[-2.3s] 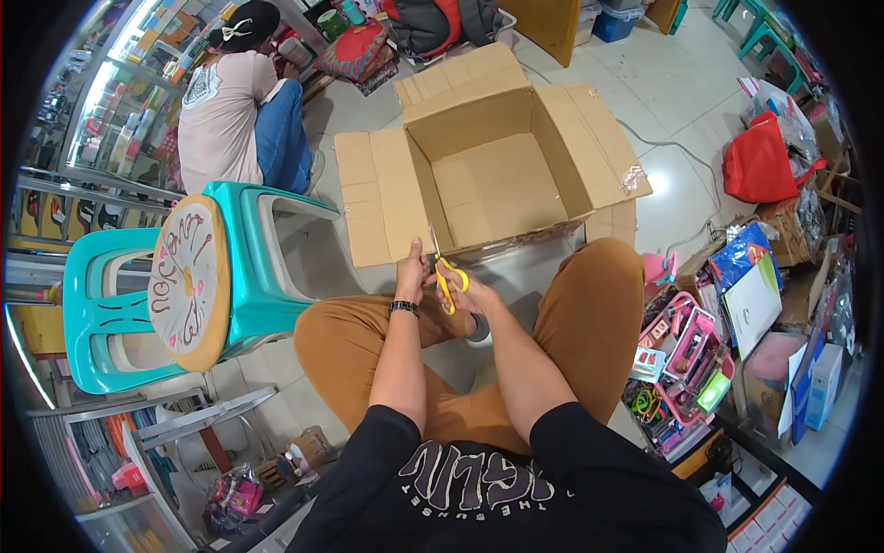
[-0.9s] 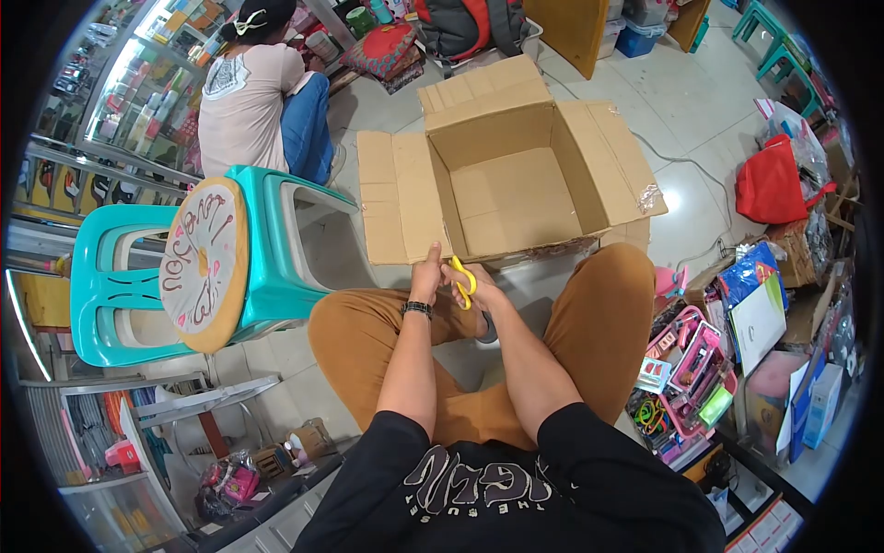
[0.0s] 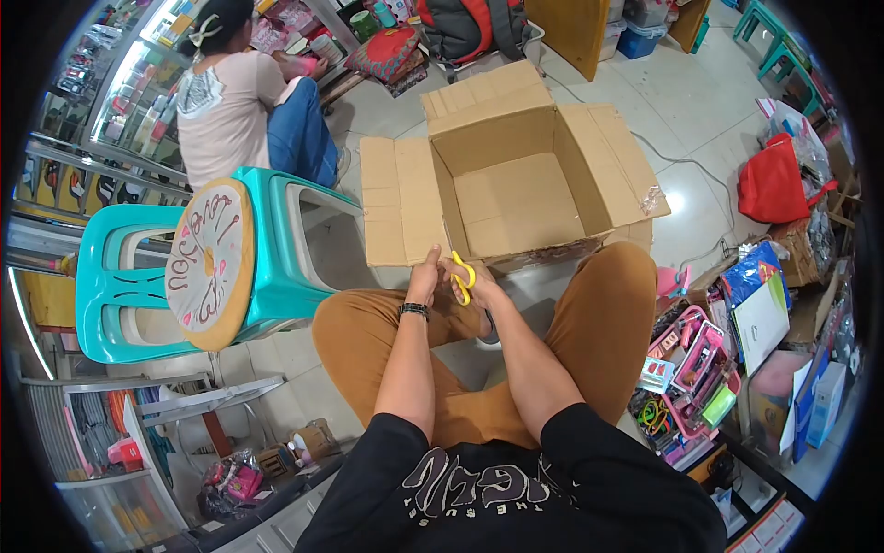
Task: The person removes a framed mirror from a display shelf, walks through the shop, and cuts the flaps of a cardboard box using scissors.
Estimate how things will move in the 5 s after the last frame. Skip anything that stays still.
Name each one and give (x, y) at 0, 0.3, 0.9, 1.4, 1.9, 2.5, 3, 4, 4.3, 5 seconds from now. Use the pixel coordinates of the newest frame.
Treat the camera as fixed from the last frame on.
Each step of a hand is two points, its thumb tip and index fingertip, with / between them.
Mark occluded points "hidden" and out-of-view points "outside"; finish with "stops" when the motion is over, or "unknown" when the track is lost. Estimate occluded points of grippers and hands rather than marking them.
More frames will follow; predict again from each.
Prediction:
open cardboard box: (508, 181) (518, 185) (522, 182) (519, 185) (522, 183) (515, 189) (516, 189) (519, 205) (521, 204) (510, 206)
left hand: (436, 249)/(445, 262) (437, 251)/(449, 257) (426, 245)/(429, 248) (427, 246)/(429, 249) (425, 249)/(428, 250) (418, 246)/(421, 247) (421, 243)/(426, 247) (423, 260)/(428, 262) stops
right hand: (444, 260)/(449, 279) (450, 268)/(455, 281) (456, 253)/(452, 280) (451, 253)/(451, 277) (451, 256)/(453, 278) (453, 230)/(454, 265) (452, 231)/(448, 258) (453, 237)/(454, 272) (454, 239)/(456, 272) (453, 245)/(453, 278)

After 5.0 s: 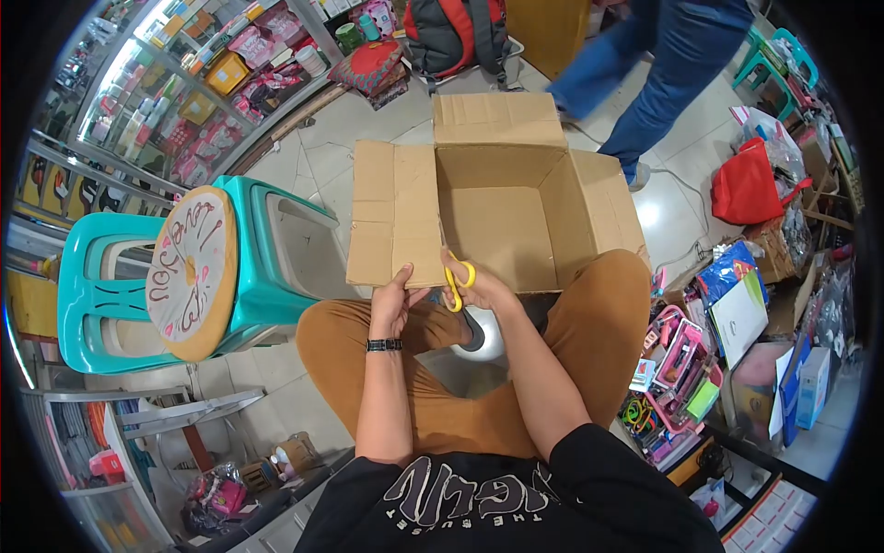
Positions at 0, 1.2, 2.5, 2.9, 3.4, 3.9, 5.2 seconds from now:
yellow-handled scissors: (450, 271) (449, 263) (451, 259) (446, 259) (446, 260) (441, 238) (429, 222)
open cardboard box: (497, 209) hidden (495, 204) (485, 204) (478, 202) (471, 192) (468, 184)
right hand: (443, 247)/(442, 281) (436, 242)/(443, 273) (435, 242)/(446, 269) (434, 238)/(443, 269) (447, 231)/(441, 268) (433, 215)/(434, 251) (422, 194)/(414, 229)

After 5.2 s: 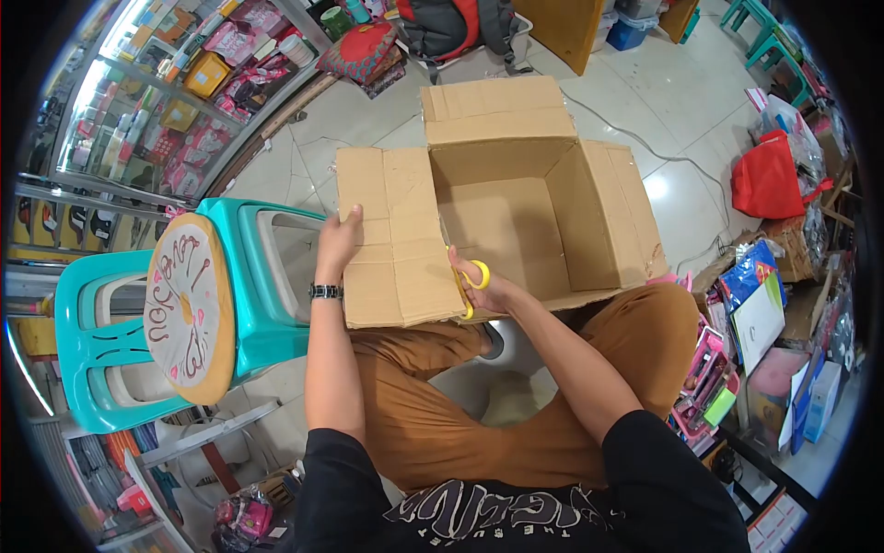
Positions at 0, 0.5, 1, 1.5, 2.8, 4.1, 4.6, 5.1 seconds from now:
yellow-handled scissors: (463, 276) (469, 275) (475, 270) (473, 267) (478, 250) (472, 267) (474, 260) (472, 274)
left hand: (358, 211)/(358, 224) (364, 213)/(361, 223) (365, 210)/(361, 219) (364, 214)/(357, 223) (377, 222)/(368, 226) (393, 244)/(384, 258) (392, 247)/(380, 264) (376, 209)/(372, 226)
right hand: (454, 245)/(444, 283) (468, 244)/(464, 285) (458, 239)/(458, 276) (451, 250)/(448, 277) (467, 230)/(469, 267) (455, 261)/(461, 285) (461, 238)/(450, 266) (455, 257)/(449, 281)

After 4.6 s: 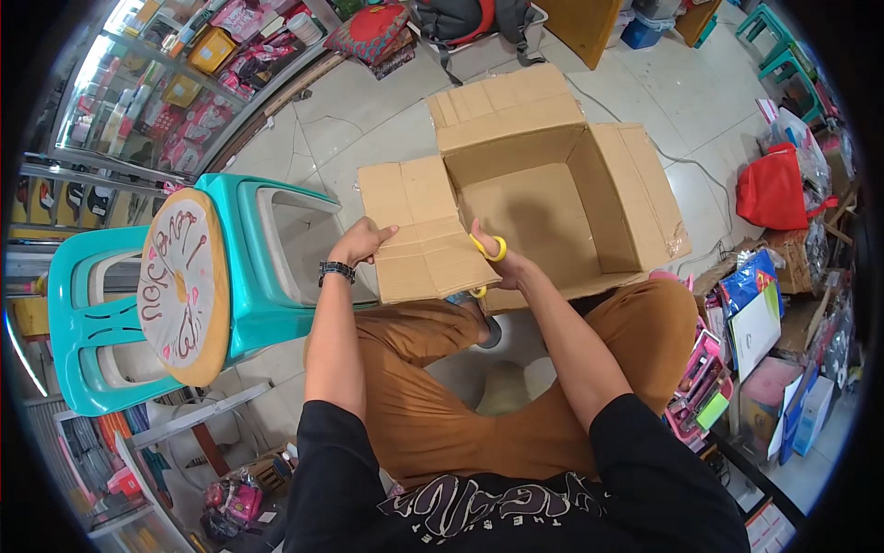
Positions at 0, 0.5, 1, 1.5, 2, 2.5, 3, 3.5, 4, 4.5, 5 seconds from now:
yellow-handled scissors: (481, 249) (477, 263) (468, 256) (472, 252) (479, 235) (485, 237) (480, 228) (487, 216) (476, 226) (469, 221) (452, 223)
open cardboard box: (522, 203) (521, 205) (512, 208) (511, 205) (514, 196) (514, 197) (510, 192) (515, 190) (510, 197) (497, 196) (485, 194)
left hand: (394, 231)/(382, 248) (379, 191)/(373, 209) (379, 196)/(370, 216) (380, 188)/(370, 207) (383, 178)/(373, 201) (381, 178)/(372, 199) (381, 175)/(371, 189) (387, 170)/(381, 177) (382, 169)/(370, 167) (370, 168)/(351, 165) (361, 177)/(348, 180)
right hand: (469, 225)/(454, 254) (461, 245)/(452, 269) (451, 253)/(459, 273) (459, 242)/(459, 265) (462, 223)/(468, 253) (464, 219)/(466, 249) (461, 220)/(472, 246) (467, 201)/(481, 234) (460, 217)/(460, 243) (468, 196)/(442, 226) (435, 209)/(432, 236)

